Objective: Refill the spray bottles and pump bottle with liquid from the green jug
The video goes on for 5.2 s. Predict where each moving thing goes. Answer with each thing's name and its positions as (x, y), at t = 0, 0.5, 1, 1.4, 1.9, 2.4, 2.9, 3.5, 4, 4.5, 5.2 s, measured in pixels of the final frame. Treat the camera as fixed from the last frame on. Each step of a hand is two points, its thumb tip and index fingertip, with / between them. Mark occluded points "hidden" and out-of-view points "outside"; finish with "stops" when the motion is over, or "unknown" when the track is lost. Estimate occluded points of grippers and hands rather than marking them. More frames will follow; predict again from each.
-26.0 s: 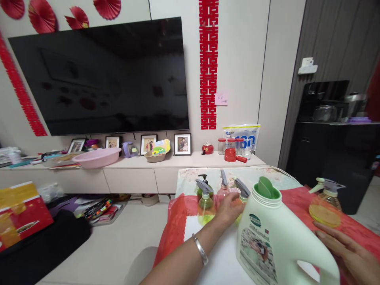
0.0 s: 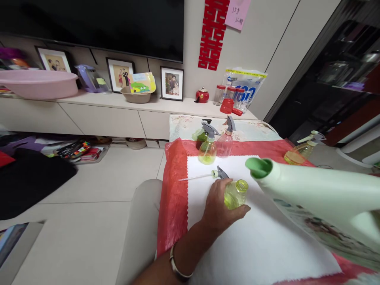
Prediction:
pale green detergent jug: hidden (321, 167) (303, 162) (310, 167) (321, 168) stops
yellow-green ribbed spray bottle: (235, 196) (232, 195) (237, 196) (241, 200) (241, 202) (241, 202) (241, 202) (241, 202) (243, 201) (246, 202) (246, 202)
grey trigger spray head with tube: (220, 173) (220, 173) (220, 173) (220, 173) (220, 173) (218, 173) (222, 157) (290, 193) (289, 194) (289, 195) (260, 190)
left hand: (247, 209)/(233, 183) (235, 190)/(227, 179) (242, 199)/(230, 181) (227, 184)/(228, 181) (217, 177)/(217, 172) (203, 176)/(206, 182) (210, 170)/(211, 168) (260, 204)/(263, 188) (252, 195)/(247, 183) (258, 201)/(255, 187) (259, 199)/(256, 187)

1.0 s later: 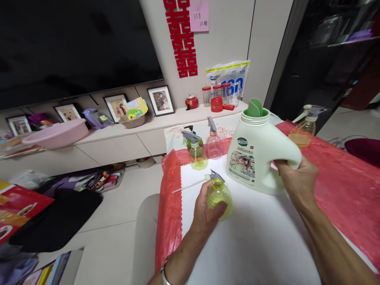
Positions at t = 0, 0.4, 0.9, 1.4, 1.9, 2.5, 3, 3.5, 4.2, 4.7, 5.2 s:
pale green detergent jug: (259, 153) (265, 158) stops
yellow-green ribbed spray bottle: (219, 199) (222, 204) (222, 206) (222, 206) (222, 206) (222, 206) (224, 204) (227, 205) stops
grey trigger spray head with tube: (215, 177) (215, 177) (215, 177) (212, 176) (203, 161) (270, 187) (269, 188) (268, 189) (242, 188) (238, 190) (233, 185)
left hand: (225, 202)/(219, 183) (207, 189)/(216, 184) (202, 182)/(204, 177) (196, 183)/(199, 188) (188, 178)/(192, 176) (229, 207)/(229, 189) (233, 196)/(229, 183) (240, 201)/(236, 187) (239, 199)/(236, 186) (241, 202)/(227, 178) (229, 191)/(229, 186)
right hand: (275, 158)/(278, 157) (273, 165)/(278, 161) (309, 168)/(309, 149) (340, 164)/(338, 147) (298, 191)/(289, 169) (282, 197)/(279, 175) unknown

